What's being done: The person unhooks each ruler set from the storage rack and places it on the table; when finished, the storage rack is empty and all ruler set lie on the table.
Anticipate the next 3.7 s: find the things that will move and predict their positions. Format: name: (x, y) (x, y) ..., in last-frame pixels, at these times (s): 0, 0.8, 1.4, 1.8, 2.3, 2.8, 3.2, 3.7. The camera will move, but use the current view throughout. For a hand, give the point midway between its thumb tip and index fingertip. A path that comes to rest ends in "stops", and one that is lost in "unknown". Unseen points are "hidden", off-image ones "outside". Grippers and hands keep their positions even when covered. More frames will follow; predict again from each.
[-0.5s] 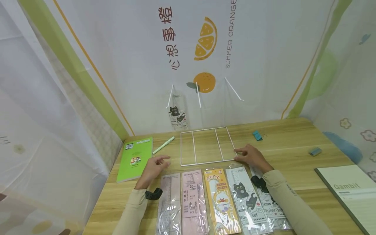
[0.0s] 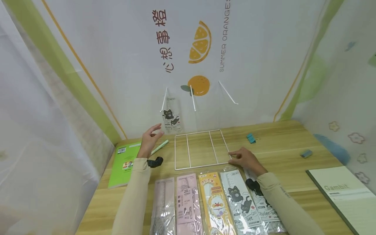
black cat ruler set packet: (172, 116) (174, 115) (176, 120) (173, 125) (170, 132) (167, 141) (165, 146) (163, 150)
left hand: (162, 128) (167, 109) (165, 109) (163, 112) (161, 119) (159, 127) (156, 130) (153, 135)

